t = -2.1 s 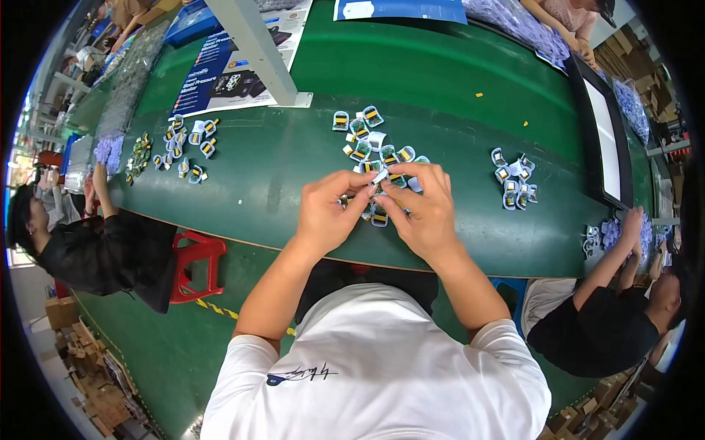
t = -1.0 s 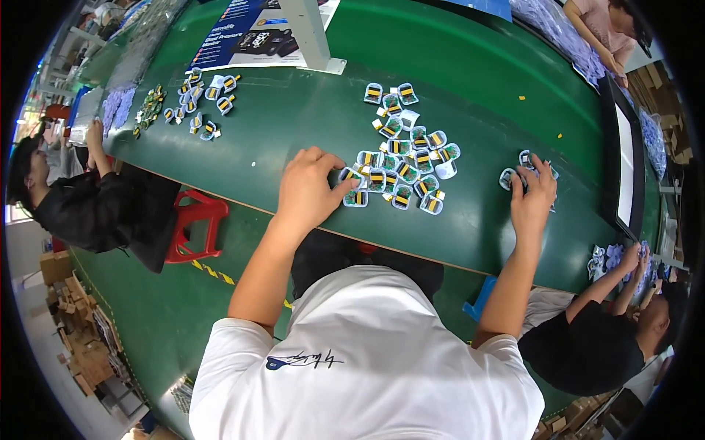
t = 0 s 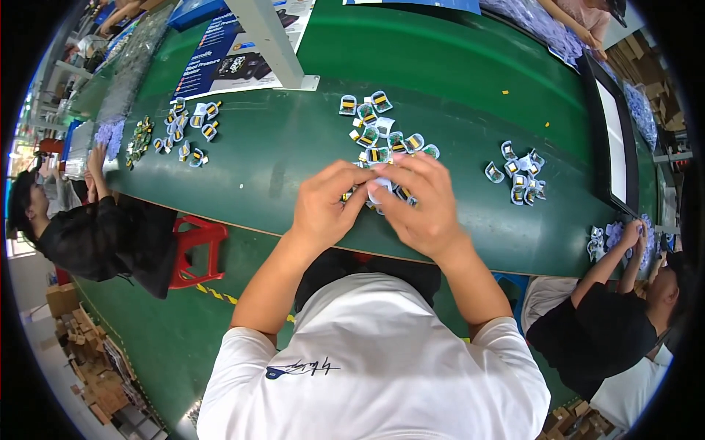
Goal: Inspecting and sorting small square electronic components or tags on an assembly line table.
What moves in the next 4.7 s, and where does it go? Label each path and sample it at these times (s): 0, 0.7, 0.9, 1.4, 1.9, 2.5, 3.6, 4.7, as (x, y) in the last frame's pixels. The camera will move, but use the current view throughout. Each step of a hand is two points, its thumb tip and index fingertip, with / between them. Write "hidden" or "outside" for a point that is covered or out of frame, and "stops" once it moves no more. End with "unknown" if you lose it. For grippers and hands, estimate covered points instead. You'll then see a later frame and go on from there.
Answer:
small white electronic module: (379, 190) (384, 188) (382, 187) (378, 180) (379, 184) (396, 192) (375, 189) (381, 175)
left hand: (363, 187)/(373, 176) (370, 179)/(384, 169) (370, 180)/(383, 168) (376, 185)/(381, 175) (373, 183)/(381, 178) (376, 191)/(385, 184) (365, 188)/(365, 184) (366, 172)/(371, 165)
right hand: (384, 202)/(376, 191) (392, 203)/(398, 176) (391, 202)/(397, 174) (390, 197)/(383, 180) (388, 197)/(383, 176) (401, 186)/(402, 182) (414, 137)/(415, 133) (381, 184)/(377, 174)

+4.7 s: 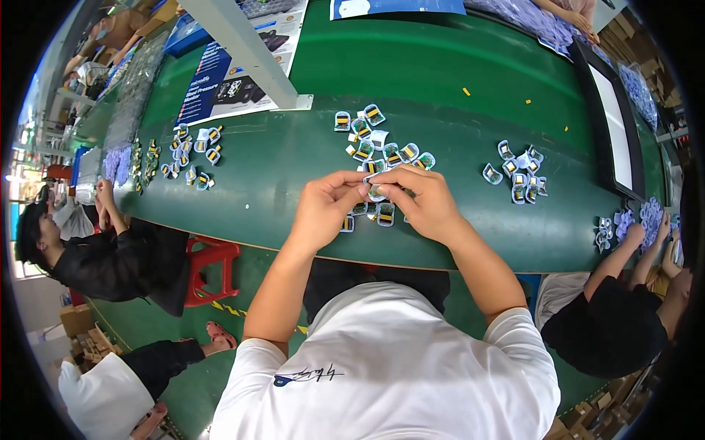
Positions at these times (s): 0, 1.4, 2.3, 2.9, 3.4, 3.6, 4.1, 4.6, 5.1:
small white electronic module: (376, 187) (373, 197) (485, 172) stops
small white electronic module: (346, 223) (346, 223) (346, 223) (384, 199) (391, 193) (381, 204) stops
left hand: (363, 185)/(368, 177) (363, 199)/(368, 189) (340, 218)/(329, 220) (363, 206)/(364, 205) (377, 219)/(376, 213) (376, 212)/(372, 197) (366, 208)/(374, 195) stops
right hand: (378, 196)/(374, 186) (387, 208)/(375, 194) (494, 167)/(494, 155) (389, 206)/(385, 193) (398, 202)/(392, 190) (395, 207)/(386, 195) (392, 216)/(381, 199) (382, 228)/(384, 196) (384, 221)/(387, 192)

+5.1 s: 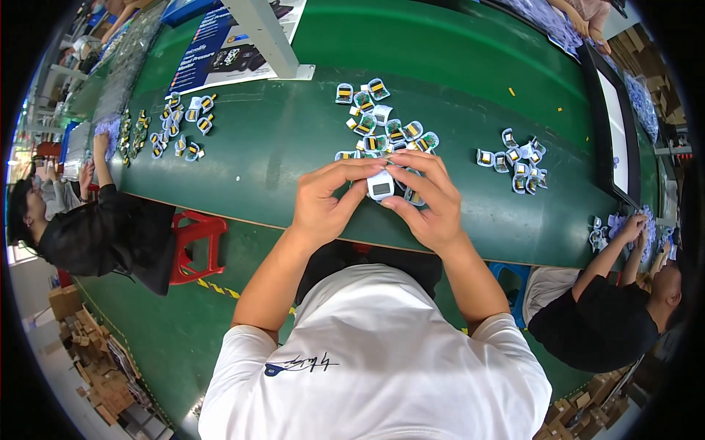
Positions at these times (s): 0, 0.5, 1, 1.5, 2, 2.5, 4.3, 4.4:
small white electronic module: (380, 185) (382, 186) (376, 179) (379, 178) (391, 188) (391, 196) (371, 171) (371, 172)
left hand: (364, 182)/(378, 168) (368, 186)/(379, 170) (374, 180)/(379, 178) (373, 180)/(377, 182) (372, 185)/(381, 176) (374, 196)/(381, 188) (358, 174)/(364, 159) (357, 175)/(362, 159)
right hand: (385, 200)/(390, 169) (386, 201)/(391, 170) (386, 192)/(382, 172) (401, 181)/(400, 161) (401, 178)/(398, 177) (398, 187)/(396, 186) (388, 183)/(384, 154) (385, 181)/(383, 155)

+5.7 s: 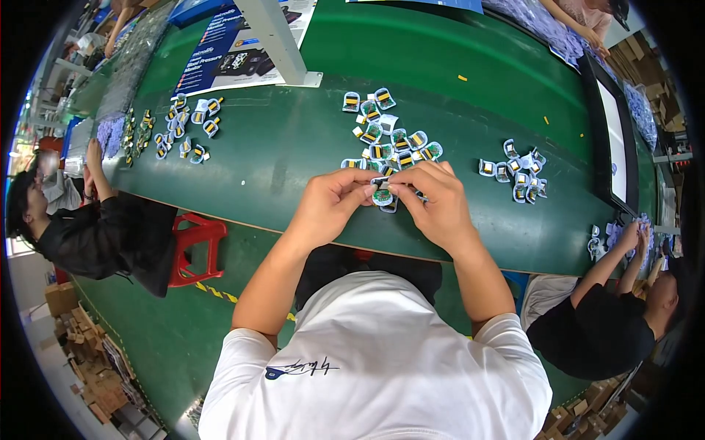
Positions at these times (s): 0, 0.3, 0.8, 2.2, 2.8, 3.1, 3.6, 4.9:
small white electronic module: (381, 191) (382, 192) (381, 185) (379, 192) (467, 186) hidden hidden hidden
small bunch of white electronic modules: (525, 172) (525, 172) (525, 172) (525, 172) (525, 172) (525, 172) (540, 177) (543, 187)
left hand: (372, 188)/(379, 177) (369, 189)/(378, 178) (369, 188)/(375, 173) (367, 198)/(367, 182) (353, 227)/(354, 213) (332, 242)/(335, 230) (323, 226)/(325, 217) (383, 131)/(386, 120)
right hand: (394, 189)/(397, 183) (391, 190)/(392, 185) (397, 185)/(399, 173) (391, 208)/(392, 186) (471, 184)/(475, 175) (445, 163)/(450, 140) (493, 150)/(504, 132) (429, 125)/(425, 114)

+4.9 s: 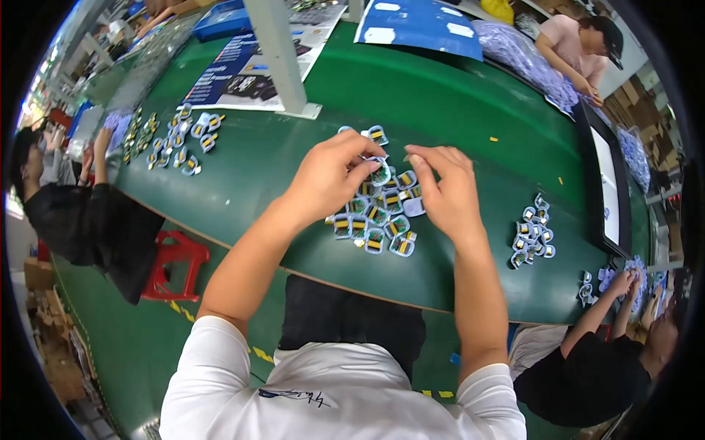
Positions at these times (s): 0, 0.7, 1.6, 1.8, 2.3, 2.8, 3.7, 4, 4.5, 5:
small white electronic module: (378, 172) (408, 162) (399, 166) (397, 153) (399, 159) (404, 161) (403, 164) (396, 153) (395, 151) (401, 162)
left hand: (371, 166)/(376, 155) (401, 163)/(408, 162) (389, 160)/(406, 150) (390, 154)/(400, 142) (394, 161)/(402, 158) (392, 167)/(404, 153) (391, 168)/(405, 157) (387, 158)/(396, 160) (386, 153)/(393, 159) (391, 164)/(398, 170)
right hand: (418, 163)/(415, 152) (425, 170)/(422, 151) (414, 179)/(416, 169) (416, 176)/(417, 164) (404, 177)/(403, 155) (401, 185)/(405, 168) (402, 187)/(405, 164) (447, 158)/(448, 157) (438, 163)/(447, 140) (405, 184)/(407, 157)

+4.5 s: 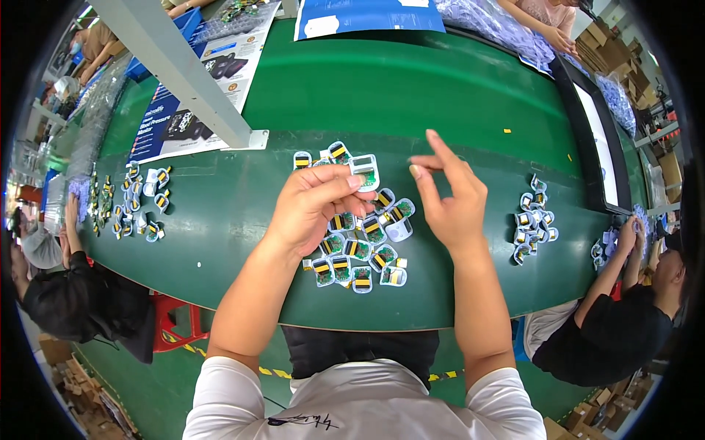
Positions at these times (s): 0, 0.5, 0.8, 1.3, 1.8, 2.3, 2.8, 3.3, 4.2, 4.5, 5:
small white electronic module: (363, 173) (373, 186) (378, 192) (362, 179) (366, 179) (370, 179) (368, 178) (375, 187) (390, 201) stops
left hand: (353, 179)/(364, 183) (362, 191)/(372, 194) (366, 200)/(377, 198) (353, 187)/(362, 190) (355, 184)/(364, 181) (363, 179)/(371, 179) (363, 179)/(371, 181) (368, 187)/(373, 190) (372, 200)/(377, 190) stops
right hand: (418, 171)/(424, 142) (383, 212)/(379, 181) (378, 216)/(364, 187) (423, 178)/(414, 168) (430, 160)/(431, 142) (380, 199)/(374, 172) (377, 200)/(370, 171) (392, 190)/(388, 170) (396, 192)/(396, 193) stops

